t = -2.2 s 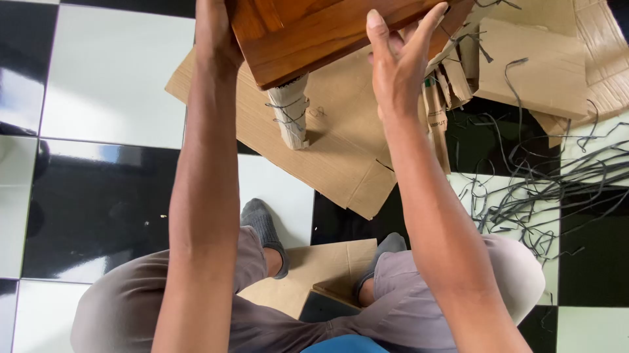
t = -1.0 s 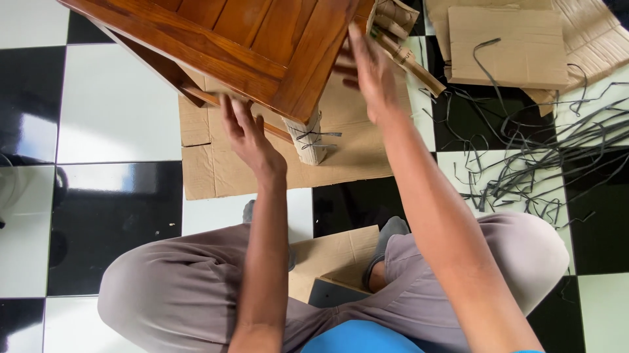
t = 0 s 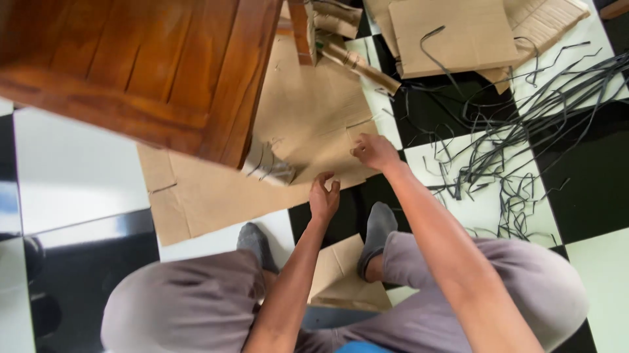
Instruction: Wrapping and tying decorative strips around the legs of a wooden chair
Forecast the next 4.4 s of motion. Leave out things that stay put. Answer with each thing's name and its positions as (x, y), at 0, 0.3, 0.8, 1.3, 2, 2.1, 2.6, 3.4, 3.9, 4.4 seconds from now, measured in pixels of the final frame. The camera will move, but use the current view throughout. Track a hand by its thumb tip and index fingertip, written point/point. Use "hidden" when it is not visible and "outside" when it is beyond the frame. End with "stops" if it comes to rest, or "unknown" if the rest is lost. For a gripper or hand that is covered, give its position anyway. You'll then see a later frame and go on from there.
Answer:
folded cardboard strip with green print: (361, 67) (361, 67) (361, 67) (364, 59) (391, 96) stops
plain folded cardboard strip: (336, 18) (336, 18) (336, 18) outside (396, 49) stops
thin black tie strip: hidden hidden hidden hidden hidden hidden (375, 63) (399, 93) (357, 163) (320, 167)
left hand: (335, 182)/(333, 174) (336, 157)/(327, 146) (354, 145)/(326, 122) (348, 150)/(323, 123) (347, 148)/(322, 122) (347, 148)/(322, 122) (347, 150)/(322, 123) (373, 117)/(375, 112) (337, 157)/(339, 160) (328, 163)/(329, 170)
right hand: (355, 153)/(358, 145) (374, 111)/(376, 96) (338, 75)/(342, 31) (357, 91)/(360, 72) (375, 94)/(376, 93) (377, 85)/(380, 82) (374, 67)/(380, 68) (412, 84)/(414, 89) (385, 173)/(390, 171) (329, 166)/(325, 159)

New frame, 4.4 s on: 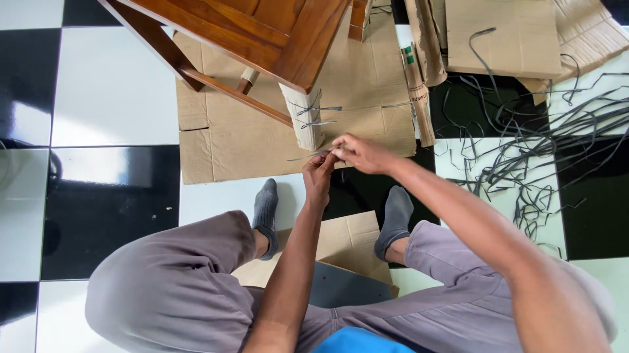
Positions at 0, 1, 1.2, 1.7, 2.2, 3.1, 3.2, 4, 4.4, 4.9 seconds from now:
thin black tie strip: (327, 153) (303, 111) (299, 115) (314, 143) (319, 155) (317, 152) (318, 152) (316, 145) stops
left hand: (337, 151)/(337, 158) (303, 112)/(308, 103) (300, 115)/(303, 113) (301, 144)/(302, 145) (316, 144)/(314, 145) (323, 153)/(321, 152) (324, 154)/(323, 153) (314, 149)/(315, 152) (312, 144)/(314, 147) (316, 147)/(317, 144)
right hand: (338, 154)/(334, 146) (330, 100)/(331, 104) (333, 107)/(335, 110) (335, 132)/(334, 136) (325, 151)/(323, 156) (315, 144)/(320, 145) (315, 147)/(319, 146) (321, 150)/(315, 146) (319, 149)/(319, 148) (321, 148)/(324, 145)

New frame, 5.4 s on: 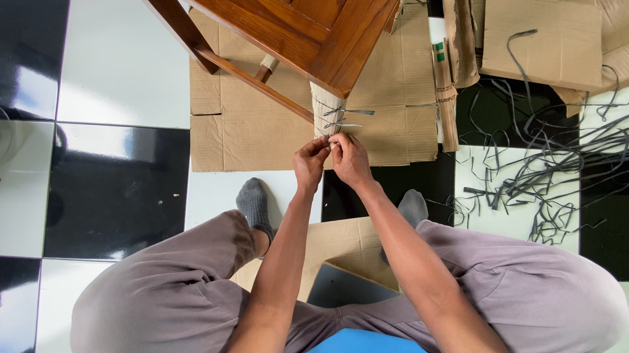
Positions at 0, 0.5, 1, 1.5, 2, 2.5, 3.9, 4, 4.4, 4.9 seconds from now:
left hand: (330, 150)/(327, 138) (327, 144)/(324, 143) (320, 139)/(320, 140) (327, 142)/(326, 141) (335, 144)/(334, 144) (337, 147)/(336, 146) (330, 137)/(333, 141) (317, 136)/(329, 139) (330, 142)/(331, 144) (329, 141)/(332, 143)
right hand: (333, 146)/(329, 141) (338, 141)/(340, 137) (345, 135)/(349, 135) (348, 134)/(354, 135) (330, 155)/(332, 157) (339, 138)/(339, 138) (338, 141)/(334, 139) stops

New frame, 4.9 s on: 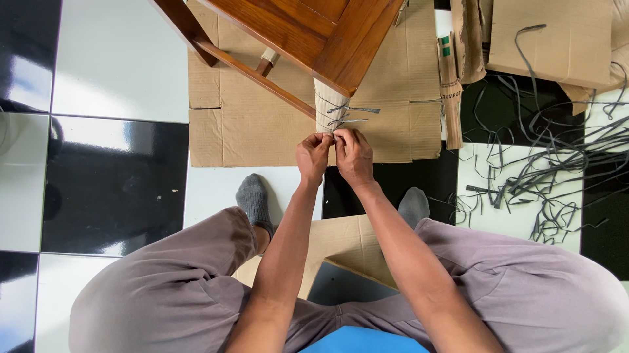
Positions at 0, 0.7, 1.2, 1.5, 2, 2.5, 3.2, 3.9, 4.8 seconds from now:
thin black tie strip: (332, 134) (333, 134) (332, 133) (331, 132) (334, 132) (335, 138) (327, 140) (316, 125) (316, 125)
left hand: (331, 137)/(334, 139) (331, 141)/(330, 135) (330, 137)/(332, 134) (328, 135)/(330, 135) (322, 132)/(323, 132) (333, 137)/(334, 138) (327, 137)/(327, 135) (337, 157)/(335, 160) (373, 199)/(368, 188)
right hand: (338, 136)/(334, 133) (337, 137)/(336, 134) (337, 136)/(335, 134) (337, 136)/(337, 133) (346, 134)/(347, 133) (341, 145)/(341, 145) (332, 150)/(331, 151) (349, 169)/(353, 172) (444, 188)/(448, 185)

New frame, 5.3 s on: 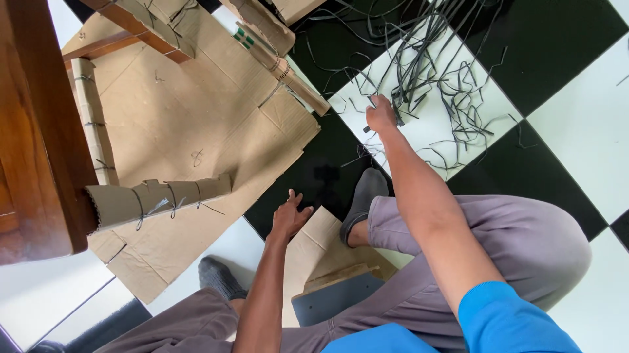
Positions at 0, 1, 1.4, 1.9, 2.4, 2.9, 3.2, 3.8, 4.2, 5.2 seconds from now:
thin black tie strip: (371, 100) (322, 133) (285, 191) (259, 205) (234, 212) (225, 195) (215, 157) (207, 182) (202, 198) (223, 206)
left hand: (311, 210)/(301, 196) (307, 197)/(304, 189) (281, 189)/(284, 188) (251, 210)/(255, 204) (233, 220)/(232, 217) (209, 212)/(210, 210) (175, 211)/(174, 202) (190, 208)/(187, 205) (193, 210)/(192, 211) (217, 206)/(216, 206)
right hand: (369, 107)/(371, 98) (328, 135)/(324, 128) (291, 197)/(287, 195) (259, 198)/(259, 202) (235, 211)/(233, 204) (238, 187)/(244, 185) (224, 153)/(228, 158) (180, 190)/(182, 191) (202, 183)/(207, 184) (230, 206)/(228, 204)

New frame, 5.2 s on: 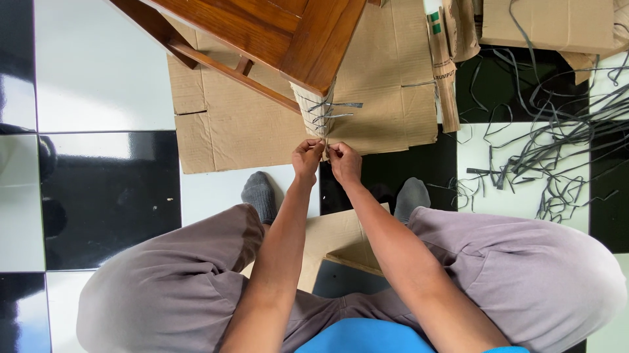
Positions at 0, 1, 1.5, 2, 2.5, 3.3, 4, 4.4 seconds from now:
left hand: (323, 142)/(322, 141) (327, 148)/(327, 145) (322, 149)/(320, 142) (310, 135)/(314, 138) (311, 148)/(315, 138) (315, 142)/(314, 140) (314, 141)/(313, 141) (326, 142)/(325, 141)
right hand: (332, 150)/(329, 147) (327, 138)/(325, 137) (327, 139)/(322, 136) (322, 142)/(322, 141) (319, 142)/(321, 139) (332, 137)/(334, 135) (336, 138)/(337, 138) (327, 151)/(325, 152)

